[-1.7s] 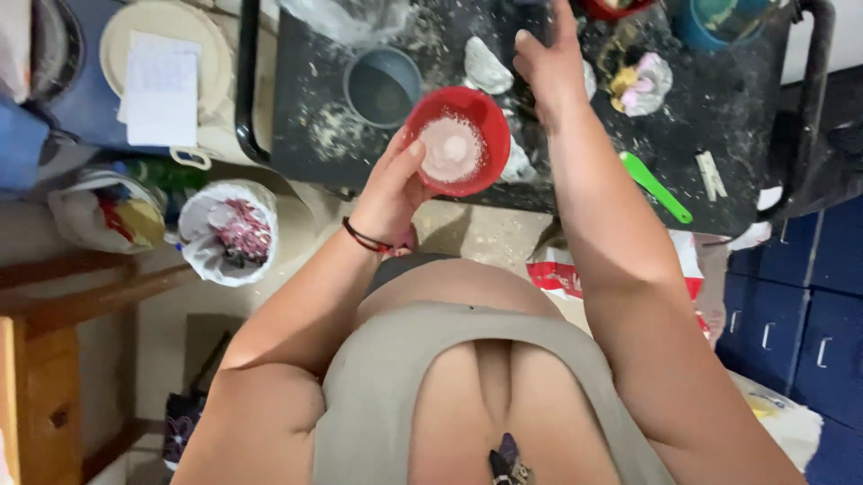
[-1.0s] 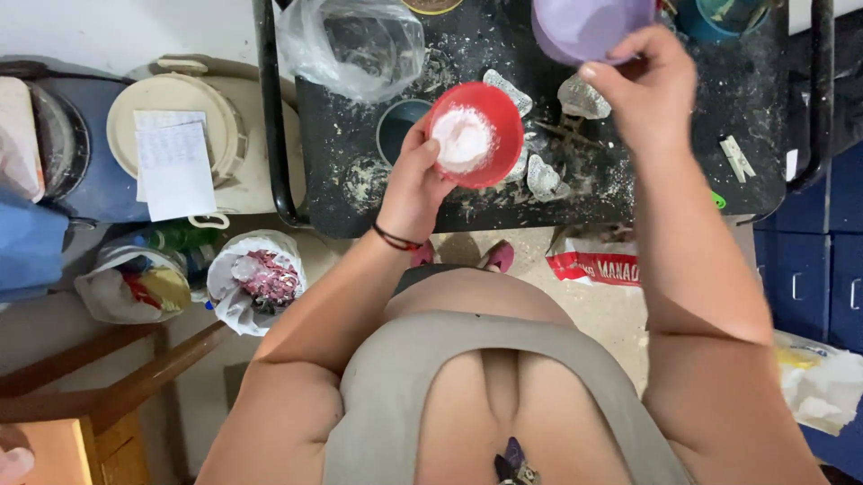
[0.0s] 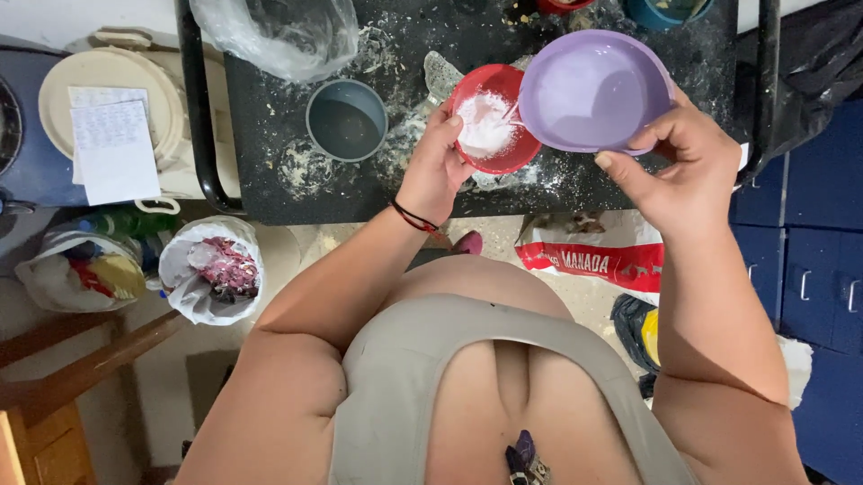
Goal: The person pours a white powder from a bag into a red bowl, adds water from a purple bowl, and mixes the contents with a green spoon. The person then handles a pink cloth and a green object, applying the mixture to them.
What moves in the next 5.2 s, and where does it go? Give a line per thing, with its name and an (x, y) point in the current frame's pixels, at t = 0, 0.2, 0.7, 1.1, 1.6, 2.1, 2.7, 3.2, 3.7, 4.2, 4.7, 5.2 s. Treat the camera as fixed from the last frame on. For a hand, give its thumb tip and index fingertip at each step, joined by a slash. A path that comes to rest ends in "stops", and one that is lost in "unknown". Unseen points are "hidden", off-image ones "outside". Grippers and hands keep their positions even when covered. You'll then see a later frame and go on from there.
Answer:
red mixing bowl: (495, 120) (497, 122) (494, 124) (476, 129) (451, 157) (482, 143) (565, 151) (546, 158) (538, 159) (527, 144) stops
purple bowl: (595, 92) (600, 92) (593, 85) (567, 19) outside outside stops
green plastic spatula: (647, 180) (647, 180) (647, 180) (647, 180) (647, 180) (647, 180) (599, 149) (574, 160) (538, 157) (552, 138) (528, 157) (550, 127)
left hand: (458, 121)/(464, 100) (459, 123)/(468, 104) (456, 123)/(466, 104) (431, 128)/(464, 100) (416, 159)/(441, 124) (449, 147)/(467, 112) (533, 114)/(582, 113) (511, 124)/(549, 126) (512, 122)/(549, 131) (487, 107)/(533, 115) (494, 103)/(534, 119) (493, 103)/(532, 120)
right hand: (606, 150)/(638, 152) (610, 147)/(640, 151) (606, 138)/(642, 145) (588, 75)/(615, 70) outside (644, 136)/(639, 122) (667, 158)/(625, 133) (577, 173)/(620, 168) (550, 157)/(595, 168) (563, 132)/(613, 159) (574, 152)/(577, 165) (563, 137)/(598, 130)

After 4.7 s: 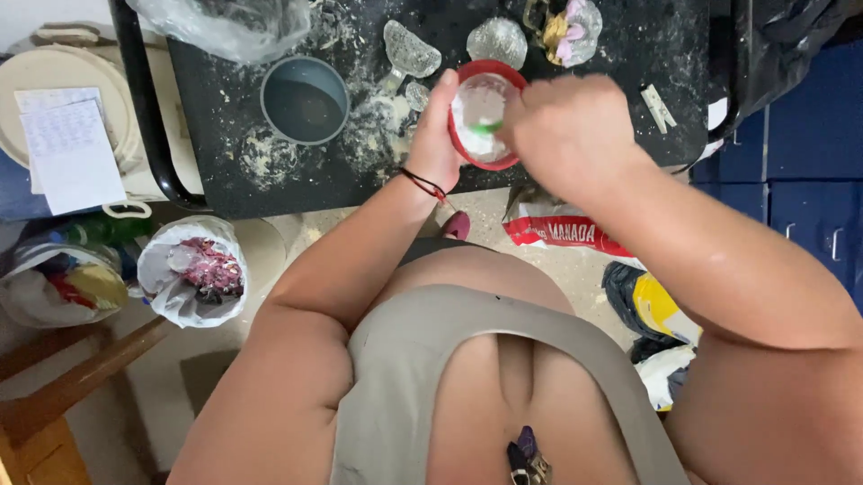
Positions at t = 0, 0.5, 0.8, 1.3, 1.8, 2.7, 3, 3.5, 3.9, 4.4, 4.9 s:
red mixing bowl: (488, 115) (492, 117) (495, 116) (487, 110) (480, 101) (406, 74) (384, 73) (401, 52) (422, 56) stops
green plastic spatula: (491, 128) (512, 95) (495, 100) (515, 103) (526, 109) (474, 105) (454, 105) (472, 87) (487, 100) stops
left hand: (450, 73)/(494, 88) (448, 74)/(494, 89) (455, 69)/(500, 88) (445, 63)/(491, 80) (437, 62)/(476, 67) (349, 64)/(388, 38) (324, 60)/(369, 34) (340, 36)/(387, 20) (367, 30)/(417, 15) (379, 34)/(415, 15) (375, 37)/(415, 19)
right hand: (537, 119)/(540, 133) (526, 105)/(560, 95) (511, 92)/(549, 106) (525, 104)/(569, 111) (524, 118)/(574, 128) outside outside (501, 4)/outside (536, 53)/(565, 45) (541, 55)/(571, 51) (551, 52)/(583, 42)

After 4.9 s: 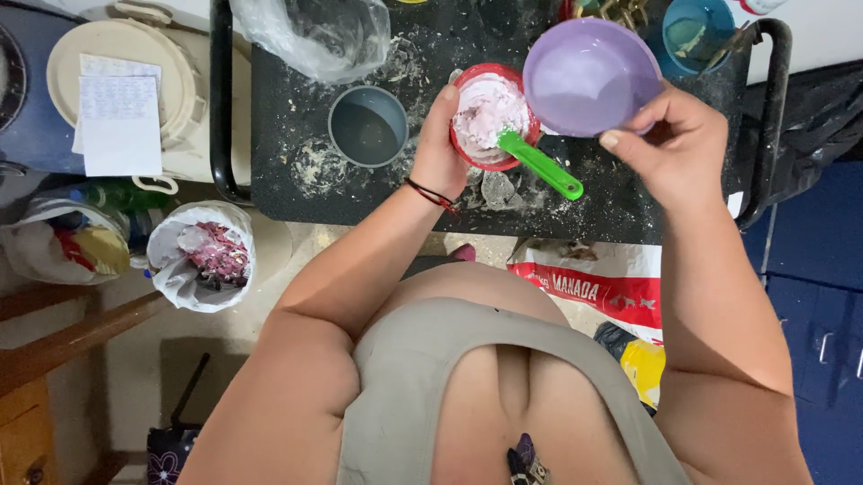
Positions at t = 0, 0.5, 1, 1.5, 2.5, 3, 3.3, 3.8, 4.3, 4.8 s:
red mixing bowl: (494, 116) (468, 134) (462, 126) (515, 143) (553, 176) (533, 143) (542, 148) (544, 151) (536, 160) (517, 146)
purple bowl: (592, 77) outside (503, 19) stops
green plastic spatula: (541, 164) (515, 178) (510, 169) (543, 133) (566, 140) (533, 190) (582, 164) (574, 163) (587, 143) (562, 142)
left hand: (453, 90)/(489, 80) (426, 109)/(464, 97) (420, 104)/(451, 88) (494, 109)/(516, 99) (554, 133)/(565, 132) (512, 122)/(521, 90) (512, 119)/(547, 111) (530, 122)/(541, 110) (532, 145)/(543, 106) (509, 134)/(526, 94)
right hand: (605, 133)/(636, 131) (513, 28)/(522, 32) (519, 43)/(521, 23) (551, 131)/(576, 143) (602, 123)/(599, 133) (534, 185)/(525, 221) (594, 168)/(578, 144) (601, 176)/(574, 152) (591, 151)/(597, 148) (575, 153)/(569, 139)

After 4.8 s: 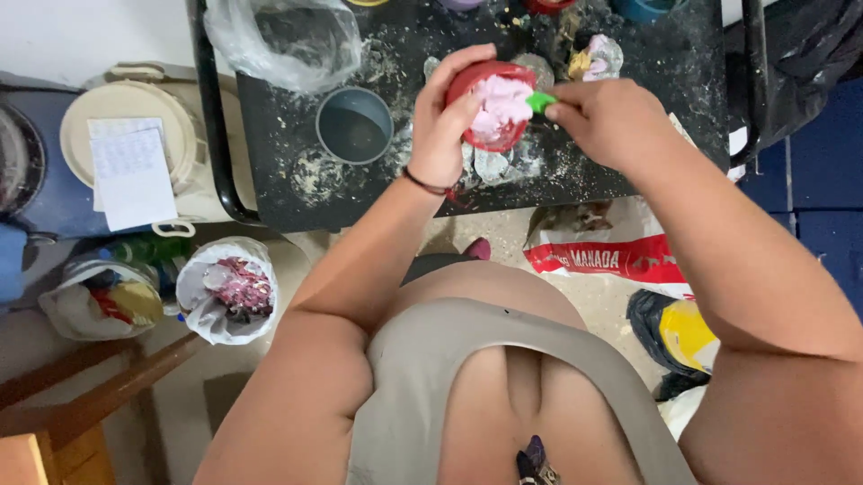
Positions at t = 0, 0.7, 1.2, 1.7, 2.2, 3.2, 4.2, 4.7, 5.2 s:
red mixing bowl: (492, 105) (455, 113) (518, 105) (576, 113) (593, 117) (592, 131) (613, 111) (610, 115) (651, 116)
green plastic spatula: (541, 101) (466, 166) (530, 140) (568, 133) (621, 123) (574, 175) (624, 105) (641, 110) (707, 86)
left hand: (481, 93)/(491, 55) (416, 119)/(425, 68) (500, 89)/(489, 66) (576, 104)/(569, 58) (591, 115)/(590, 62) (573, 127)/(562, 84) (620, 93)/(622, 54) (608, 101)/(614, 54) (609, 140)/(625, 68)
right hand: (556, 108)/(547, 98) (467, 175)/(483, 204) (555, 167)/(544, 132) (598, 175)/(583, 129) (631, 134)/(622, 116) (575, 190)/(567, 193) (634, 138)/(632, 101) (653, 124)/(649, 95) (718, 66)/(722, 60)

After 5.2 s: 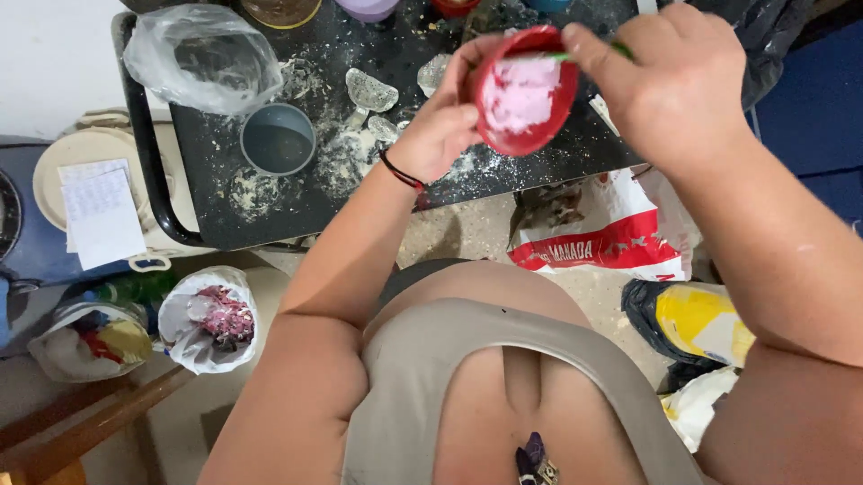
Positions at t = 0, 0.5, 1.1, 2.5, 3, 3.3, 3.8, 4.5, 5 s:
red mixing bowl: (526, 90) (474, 95) (485, 98) (552, 117) (531, 94) (537, 90) (539, 93) (506, 91) (495, 125)
green plastic spatula: (573, 55) (491, 146) (545, 116) (579, 75) (561, 86) (525, 118) (531, 118) (605, 149) (568, 178)
left hand: (483, 117)/(500, 48) (449, 103)/(447, 49) (446, 72)/(482, 61) (506, 122)/(535, 79) (511, 85)/(526, 40) (511, 72)/(530, 34) (522, 69)/(533, 32) (481, 58)/(503, 51) (473, 105)/(477, 89)
right hand: (579, 34)/(578, 28) (491, 163)/(483, 158) (560, 107)/(589, 146) (577, 65)/(587, 54) (598, 97)/(591, 69) (578, 147)/(550, 125) (580, 149)/(553, 116) (616, 176)/(621, 151) (582, 191)/(562, 217)

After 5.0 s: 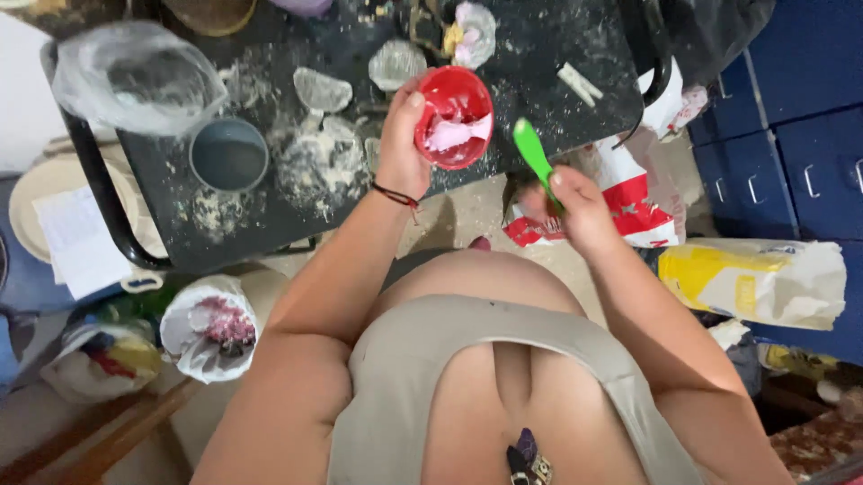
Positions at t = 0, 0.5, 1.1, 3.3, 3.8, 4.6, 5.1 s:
red mixing bowl: (452, 116) (450, 134) (446, 140) (446, 140) (446, 140) (449, 139) (467, 131)
green plastic spatula: (538, 162) (512, 98) (515, 115) (515, 115) (515, 115) (520, 114) (541, 101)
left hand: (423, 99)/(429, 78) (433, 157)/(417, 122) (348, 85)/(362, 117) unknown
right hand: (552, 175)/(536, 203) (518, 119)/(509, 125) (463, 9)/(488, 19) unknown

